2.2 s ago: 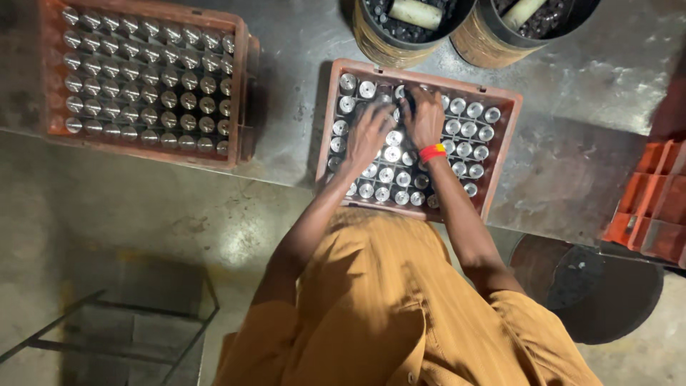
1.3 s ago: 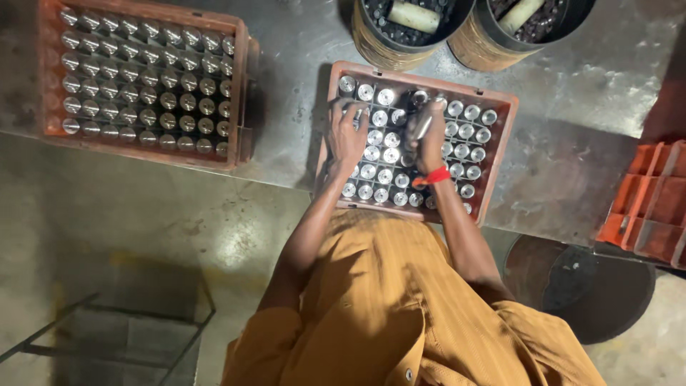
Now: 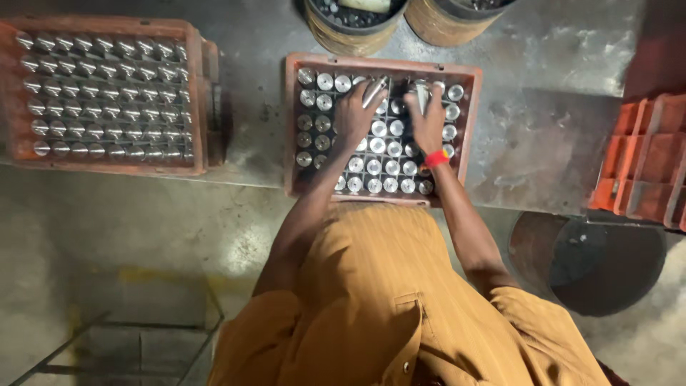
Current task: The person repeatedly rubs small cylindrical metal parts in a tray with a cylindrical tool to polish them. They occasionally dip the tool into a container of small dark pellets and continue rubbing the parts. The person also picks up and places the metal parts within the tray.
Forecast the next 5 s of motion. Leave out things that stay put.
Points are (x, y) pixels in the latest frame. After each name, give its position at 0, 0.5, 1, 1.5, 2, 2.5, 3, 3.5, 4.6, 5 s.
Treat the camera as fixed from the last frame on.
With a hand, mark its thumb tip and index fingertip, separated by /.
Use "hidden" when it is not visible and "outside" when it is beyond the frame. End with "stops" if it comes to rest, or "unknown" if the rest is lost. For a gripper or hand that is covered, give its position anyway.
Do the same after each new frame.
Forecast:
shiny metal cylinder: (421, 98) (402, 86) (402, 86) (402, 86) (402, 86) (402, 86) (402, 86) (402, 86) (402, 86) hidden
shiny metal cylinder: hidden (381, 107) (375, 121) (378, 107) hidden hidden hidden hidden hidden hidden
shiny metal cylinder: hidden (397, 107) (429, 115) (397, 106) hidden hidden hidden hidden hidden hidden
pair of shiny metal cylinders: hidden hidden hidden (397, 127) (437, 126) (406, 127) hidden hidden hidden hidden
pair of shiny metal cylinders: hidden hidden hidden hidden hidden (395, 149) (419, 149) hidden hidden hidden
left hand: (386, 93)/(373, 83) (388, 111)/(373, 94) (368, 92)/(373, 94) (382, 132)/(372, 117) (354, 102)/(372, 119) (378, 140)/(385, 126) (377, 140)/(372, 133) (364, 166)/(379, 145) (370, 184)/(381, 167) (427, 85)/(415, 59)
right hand: (405, 94)/(416, 83) (389, 106)/(399, 98) (424, 104)/(423, 96) (396, 128)/(400, 117) (452, 114)/(442, 105) (401, 148)/(403, 137) (434, 139)/(435, 129) (399, 163)/(402, 151) (394, 183)/(393, 169) (432, 89)/(439, 75)

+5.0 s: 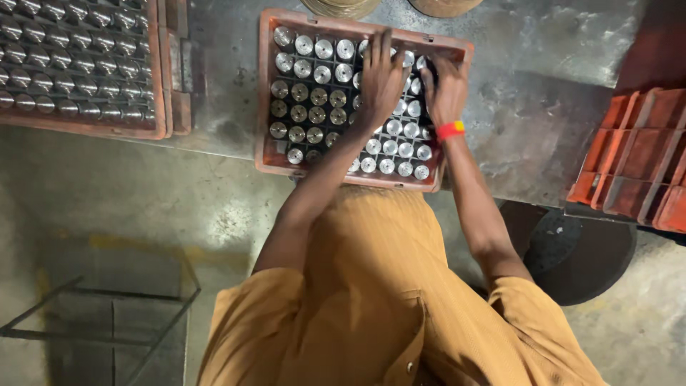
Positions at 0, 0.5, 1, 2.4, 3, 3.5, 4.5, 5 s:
pair of shiny metal cylinders: (424, 65) (462, 69) (425, 62) hidden hidden hidden hidden hidden
pair of shiny metal cylinders: hidden hidden hidden (409, 107) (420, 121) (413, 108) hidden hidden
pair of shiny metal cylinders: hidden hidden hidden hidden hidden hidden (403, 150) (439, 155)
left hand: (417, 60)/(406, 29) (395, 33)/(408, 42) (397, 78)/(411, 54) (388, 108)/(389, 97) (396, 123)/(389, 99) (387, 126)/(387, 114) (376, 152)/(391, 137) (393, 133)/(394, 121)
right hand: (421, 64)/(430, 49) (463, 58)/(468, 48) (422, 82)/(427, 65) (405, 111)/(411, 103) (414, 121)/(427, 110) (401, 135)/(407, 127) (401, 159)/(405, 148) (450, 146)/(445, 149)

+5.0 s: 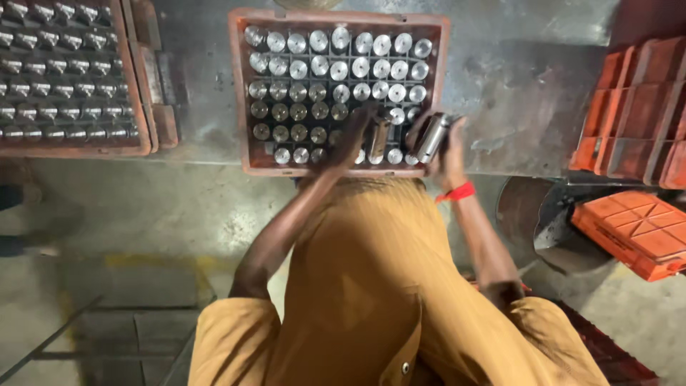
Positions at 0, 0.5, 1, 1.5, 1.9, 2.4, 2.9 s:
pair of shiny metal cylinders: (432, 137) (408, 150) hidden hidden hidden hidden hidden
shiny metal cylinder: hidden hidden hidden (416, 93) (416, 93) (413, 89) (430, 109)
left hand: (381, 120)/(381, 108) (369, 145)/(383, 128) (422, 118)/(415, 103) (408, 124)/(409, 108) (409, 96)/(413, 84) (429, 70)/(417, 53) (406, 54)/(413, 67)
right hand: (441, 127)/(437, 131) (408, 147)/(412, 137) (407, 144)/(417, 129) (405, 156)/(421, 143) (414, 139)/(422, 129) (404, 94)/(417, 72) (435, 97)/(431, 92)

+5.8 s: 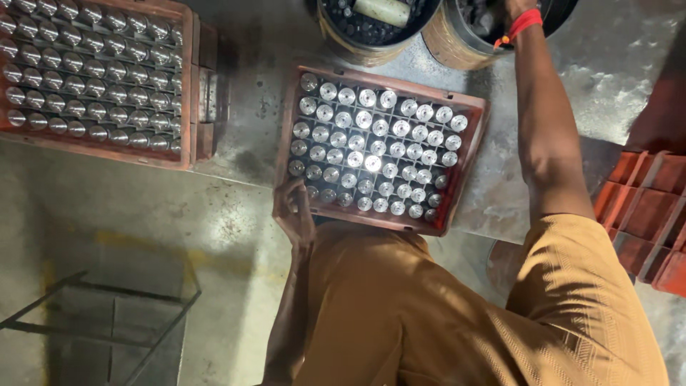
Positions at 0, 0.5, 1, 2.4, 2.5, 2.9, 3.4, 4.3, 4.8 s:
handful of small dark pellets: hidden hidden (359, 160) (314, 163) (308, 160) (292, 170) (291, 164) (302, 164) (309, 150)
left hand: (301, 188)/(299, 181) (325, 182)/(324, 176) (345, 147)/(362, 136) (313, 158)/(315, 144) (314, 155)/(315, 146) (285, 151)/(296, 150) (286, 143)/(300, 150) (297, 140)/(309, 139) (305, 127)/(313, 128)

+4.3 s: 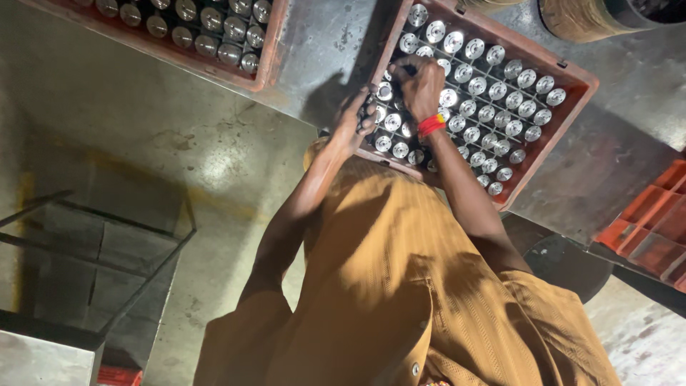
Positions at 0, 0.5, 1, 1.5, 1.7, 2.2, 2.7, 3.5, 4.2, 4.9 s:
handful of small dark pellets: (364, 112) (373, 98) (357, 99) (367, 100) (348, 106) (338, 117) (347, 124) (349, 141) (377, 122) (373, 122)
left hand: (367, 84)/(378, 86) (376, 70)/(381, 74) (357, 70)/(373, 73) (372, 72)/(385, 73) (347, 85)/(362, 85) (337, 94)/(343, 110) (342, 101)/(354, 113) (346, 124)/(358, 129) (388, 118)/(392, 110) (377, 107)/(390, 101)
right hand: (391, 65)/(396, 63) (391, 80)/(396, 69) (404, 33)/(411, 26) (408, 54)/(412, 59) (420, 22)/(429, 17) (434, 27)/(441, 21) (408, 68)/(407, 40) (390, 141)/(392, 133) (390, 132)/(392, 115) (398, 118)/(401, 110)

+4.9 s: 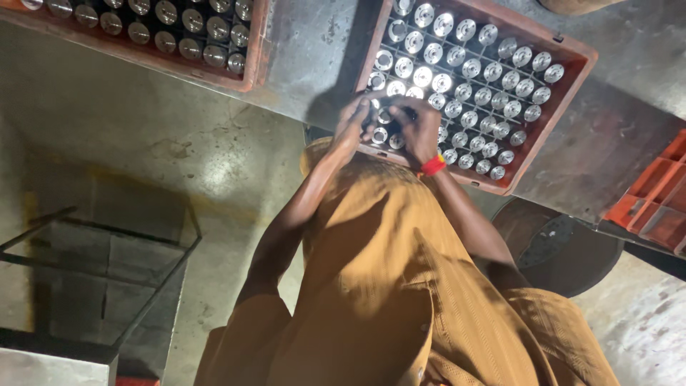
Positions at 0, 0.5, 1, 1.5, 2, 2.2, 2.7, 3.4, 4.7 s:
handful of small dark pellets: (368, 115) (369, 116) (373, 102) (357, 108) (373, 91) (374, 99) (362, 99) hidden hidden
left hand: (371, 99)/(383, 91) (369, 98)/(376, 96) (382, 95)/(382, 80) (361, 80)/(369, 87) (383, 79)/(388, 80) (385, 80)/(394, 81) (372, 78)/(373, 80) (357, 79)/(360, 77) (343, 79)/(321, 66)
right hand: (393, 109)/(395, 101) (400, 96)/(404, 92) (393, 96)/(393, 87) (401, 61)/(406, 59) (398, 77)/(397, 67) (382, 96)/(381, 88) (410, 33)/(414, 29) (420, 15)/(425, 9) outside

